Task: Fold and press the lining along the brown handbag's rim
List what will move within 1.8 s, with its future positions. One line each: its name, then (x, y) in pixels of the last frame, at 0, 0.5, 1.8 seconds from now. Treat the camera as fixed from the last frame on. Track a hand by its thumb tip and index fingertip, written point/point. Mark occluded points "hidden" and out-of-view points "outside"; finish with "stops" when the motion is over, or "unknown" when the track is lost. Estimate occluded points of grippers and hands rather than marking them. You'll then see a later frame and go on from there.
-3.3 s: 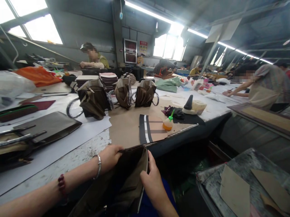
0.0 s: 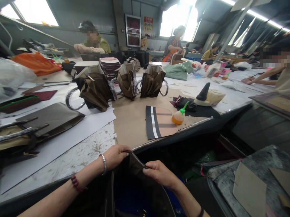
brown handbag with lining: (138, 188) (141, 185) (143, 181)
left hand: (128, 154)/(133, 156) (130, 155)/(134, 157) (137, 153)/(138, 157)
right hand: (143, 172)/(146, 176) (143, 162)/(144, 166) (144, 155)/(143, 153)

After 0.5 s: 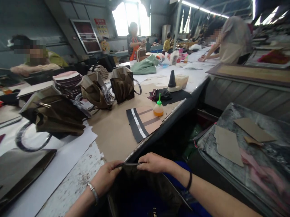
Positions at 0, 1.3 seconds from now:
left hand: (123, 168)/(129, 167) (130, 162)/(132, 166)
right hand: (139, 168)/(140, 171) (137, 160)/(136, 159)

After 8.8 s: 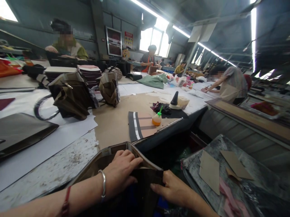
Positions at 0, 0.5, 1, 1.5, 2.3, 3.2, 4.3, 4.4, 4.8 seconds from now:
brown handbag with lining: (120, 181) (128, 170) (134, 163) (128, 182) (132, 181) (133, 178) (124, 179) (119, 182) (120, 180)

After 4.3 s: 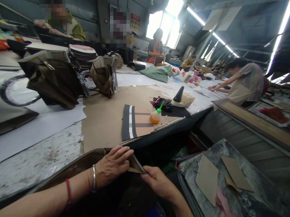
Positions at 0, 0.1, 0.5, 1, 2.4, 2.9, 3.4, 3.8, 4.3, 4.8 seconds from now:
brown handbag with lining: (104, 190) (97, 195) (99, 191) (100, 187) (97, 193) (99, 189) (100, 188) (96, 192) (92, 197) (93, 196)
left hand: (127, 164)/(128, 165) (122, 166)/(120, 169) (117, 158)/(114, 165) (119, 153)/(117, 159) (118, 154)/(117, 161) (119, 151)/(119, 157) (118, 153)/(118, 157) (109, 155)/(107, 161) (110, 151)/(109, 158) (111, 150)/(109, 157)
right hand: (142, 176)/(142, 181) (139, 178)/(139, 185) (132, 168)/(131, 171) (132, 163)/(132, 168) (131, 162)/(136, 167) (131, 160)/(132, 164) (123, 156)/(126, 161) (121, 159)/(125, 165) (119, 160)/(113, 153) (120, 158)/(115, 159)

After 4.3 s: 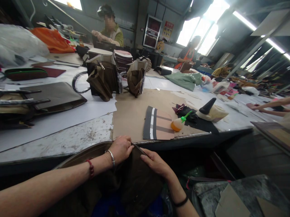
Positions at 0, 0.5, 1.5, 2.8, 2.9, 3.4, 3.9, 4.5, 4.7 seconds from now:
brown handbag with lining: (116, 180) (116, 179) (116, 178) (114, 182) (115, 181) (115, 179) (120, 180) (142, 199) (147, 200)
left hand: (133, 146)/(131, 151) (134, 145)/(130, 150) (130, 150)/(128, 151) (131, 144)/(128, 150) (130, 143)/(128, 150) (130, 143)/(128, 149) (99, 174)/(109, 151) (101, 189)/(119, 159) (128, 166)/(140, 145)
right hand: (141, 156)/(136, 148) (141, 155)/(136, 153) (138, 150)/(141, 157) (136, 150)/(131, 149) (137, 149)/(132, 149) (133, 146)/(135, 151) (140, 148)/(141, 155) (194, 171)/(190, 175) (212, 178)/(203, 177)

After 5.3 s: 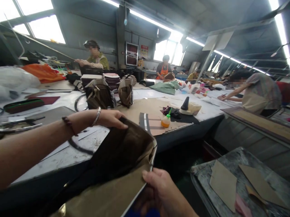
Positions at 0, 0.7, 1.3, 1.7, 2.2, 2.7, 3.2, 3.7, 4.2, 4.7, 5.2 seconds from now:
brown handbag with lining: (116, 172) (123, 166) (116, 158) (115, 157) (113, 159) (112, 160) (112, 160) (113, 161) (114, 161) (120, 160) (119, 159)
left hand: (128, 130)/(129, 130) (125, 150)/(129, 151) (122, 146)/(126, 146) (119, 146)/(123, 145) (118, 146)/(121, 146) (117, 145)/(120, 147) (117, 146)/(119, 148) (117, 146)/(119, 149) (122, 148)/(119, 155) stops
right hand: (142, 173)/(137, 181) (134, 161)/(135, 148) (130, 145)/(132, 147) (127, 143)/(129, 146) (125, 144)/(128, 146) (123, 145)/(126, 146) (123, 145)/(126, 146) (123, 146)/(127, 147) (123, 146)/(127, 147) (132, 147)/(135, 146) (131, 145)/(134, 146)

